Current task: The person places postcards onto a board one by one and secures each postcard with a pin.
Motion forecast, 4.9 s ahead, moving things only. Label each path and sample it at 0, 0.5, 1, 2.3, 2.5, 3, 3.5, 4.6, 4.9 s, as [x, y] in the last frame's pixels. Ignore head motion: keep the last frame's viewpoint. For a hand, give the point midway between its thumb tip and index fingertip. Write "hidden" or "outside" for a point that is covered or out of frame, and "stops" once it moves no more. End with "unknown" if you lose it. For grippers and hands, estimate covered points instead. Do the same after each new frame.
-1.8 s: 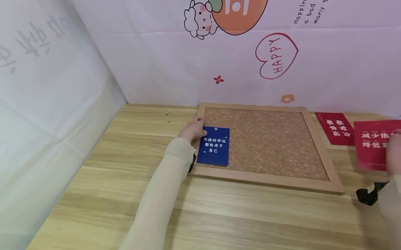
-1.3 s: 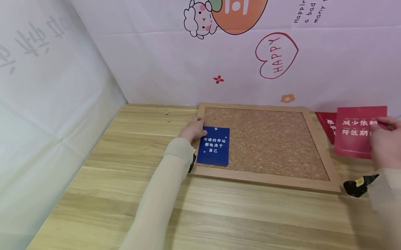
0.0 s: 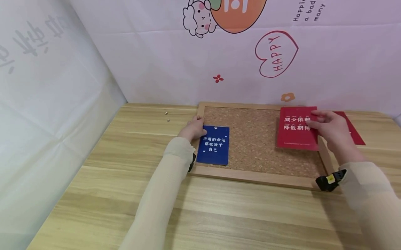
red postcard with white text: [298, 128] [284, 134] [274, 139] [258, 149] [258, 149] stops
right hand: [314, 114] [299, 118] [287, 122] [270, 133] [269, 133] [267, 134] stops

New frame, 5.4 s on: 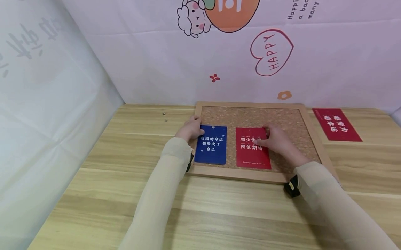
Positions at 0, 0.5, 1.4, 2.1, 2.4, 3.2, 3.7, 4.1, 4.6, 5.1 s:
small metal push pin: [165, 121] [165, 121] [165, 121] hidden hidden hidden hidden hidden hidden [179, 125]
left hand: [206, 123] [205, 123] [190, 116] [175, 120] [173, 120] [174, 126] [175, 124] [175, 125] [175, 126] [181, 125]

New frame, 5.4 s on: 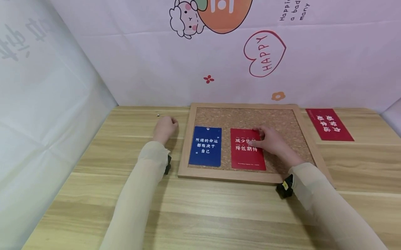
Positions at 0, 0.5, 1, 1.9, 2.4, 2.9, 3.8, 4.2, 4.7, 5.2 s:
small metal push pin: [177, 124] [189, 123] [204, 123] [230, 126] [238, 127] [242, 127] [246, 129] stops
left hand: [179, 126] [189, 124] [204, 124] [235, 126] [242, 126] [245, 126] [250, 128] [250, 129] stops

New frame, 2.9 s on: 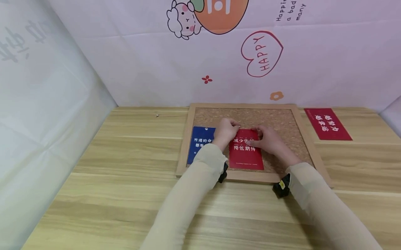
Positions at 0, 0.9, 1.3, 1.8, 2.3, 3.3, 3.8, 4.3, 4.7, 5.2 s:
left hand: [243, 126] [248, 128] [248, 129] [248, 129] [246, 131] [246, 135] stops

